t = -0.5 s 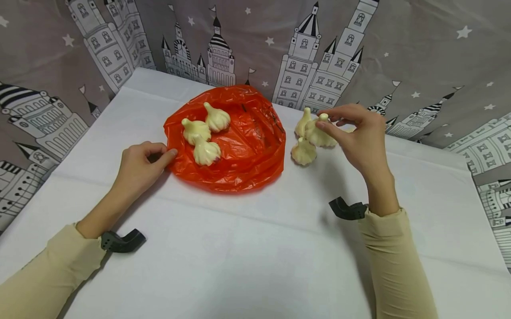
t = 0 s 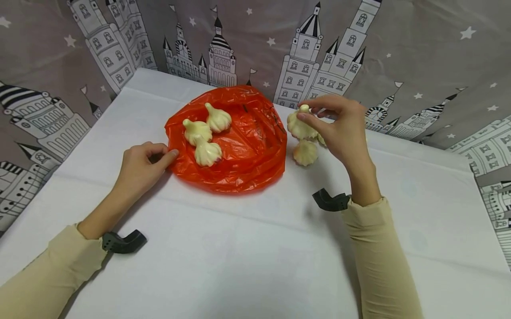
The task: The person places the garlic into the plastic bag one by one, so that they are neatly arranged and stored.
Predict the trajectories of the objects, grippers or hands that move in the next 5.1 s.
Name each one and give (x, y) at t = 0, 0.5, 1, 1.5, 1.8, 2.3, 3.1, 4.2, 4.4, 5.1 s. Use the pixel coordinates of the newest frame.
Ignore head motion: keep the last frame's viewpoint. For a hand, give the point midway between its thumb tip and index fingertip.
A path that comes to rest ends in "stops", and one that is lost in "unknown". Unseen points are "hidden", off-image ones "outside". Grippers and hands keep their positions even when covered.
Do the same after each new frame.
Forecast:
white garlic bulb: (301, 124) (271, 119) (244, 114) (232, 127) (229, 135) (229, 140) stops
right hand: (289, 110) (259, 105) (231, 99) (217, 115) (212, 122) (209, 126) (215, 118) (271, 123) (283, 125) (309, 129)

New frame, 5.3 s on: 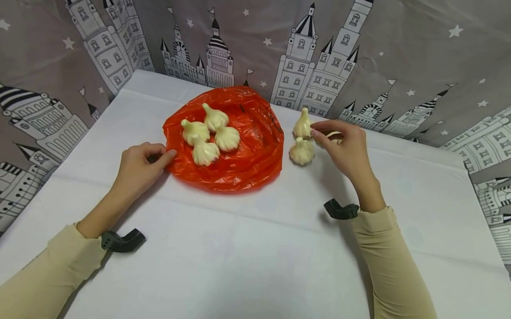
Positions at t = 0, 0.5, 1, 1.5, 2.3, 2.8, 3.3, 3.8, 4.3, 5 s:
white garlic bulb: (302, 152) (299, 153) (300, 155) (302, 152) (264, 127) (248, 134) (244, 145) (241, 155) stops
right hand: (302, 129) (287, 141) (291, 141) (292, 138) (253, 111) (235, 120) (226, 133) (223, 143) (220, 150) (223, 136)

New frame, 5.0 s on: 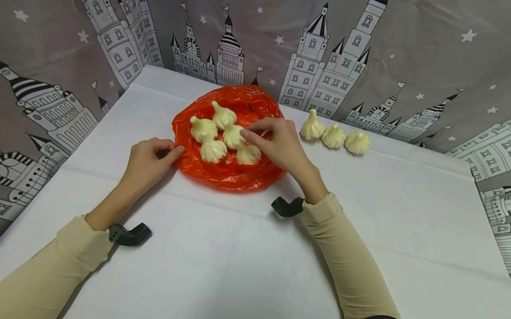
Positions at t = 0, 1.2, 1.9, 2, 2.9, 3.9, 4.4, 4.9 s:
right hand: (234, 133) (249, 132) (285, 133) (291, 133) (354, 125) (349, 136) (352, 134) (353, 132)

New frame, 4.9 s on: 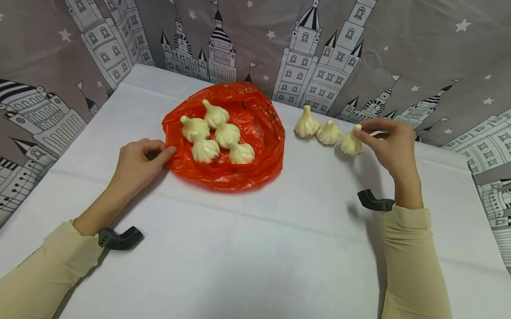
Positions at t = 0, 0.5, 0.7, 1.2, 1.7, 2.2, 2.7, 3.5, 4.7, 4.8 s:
white garlic bulb: (352, 142) (351, 139) (349, 137) (340, 133) (313, 122) (280, 108) (260, 103) (244, 109) (240, 112) (240, 112)
right hand: (348, 128) (346, 124) (346, 123) (334, 119) (303, 106) (270, 94) (247, 89) (228, 97) (229, 95) (233, 94)

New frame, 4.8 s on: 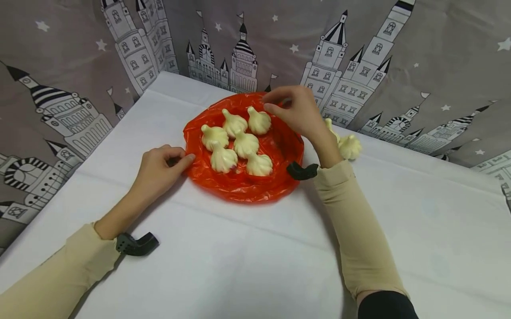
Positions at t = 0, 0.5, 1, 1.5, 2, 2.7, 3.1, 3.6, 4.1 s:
white garlic bulb: (349, 148) (349, 148) (349, 148) (349, 148) (349, 148) (356, 146) (354, 144) (359, 146) (369, 143)
right hand: (254, 105) (286, 109) (322, 118) (352, 125) (348, 133) (342, 136) (340, 138) (344, 139) (356, 134)

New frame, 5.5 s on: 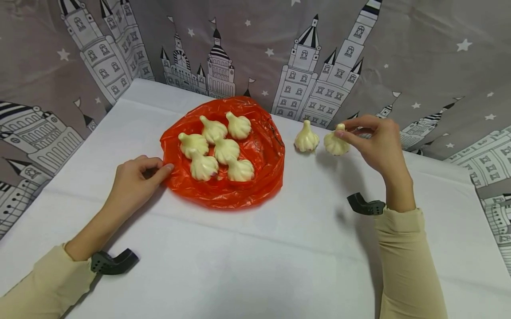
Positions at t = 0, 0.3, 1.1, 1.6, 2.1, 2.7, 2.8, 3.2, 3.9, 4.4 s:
white garlic bulb: (337, 142) (331, 140) (306, 136) (273, 133) (256, 140) (249, 147) stops
right hand: (328, 130) (323, 129) (296, 123) (258, 122) (241, 130) (232, 136) (232, 135) (234, 128) (247, 117) (277, 114)

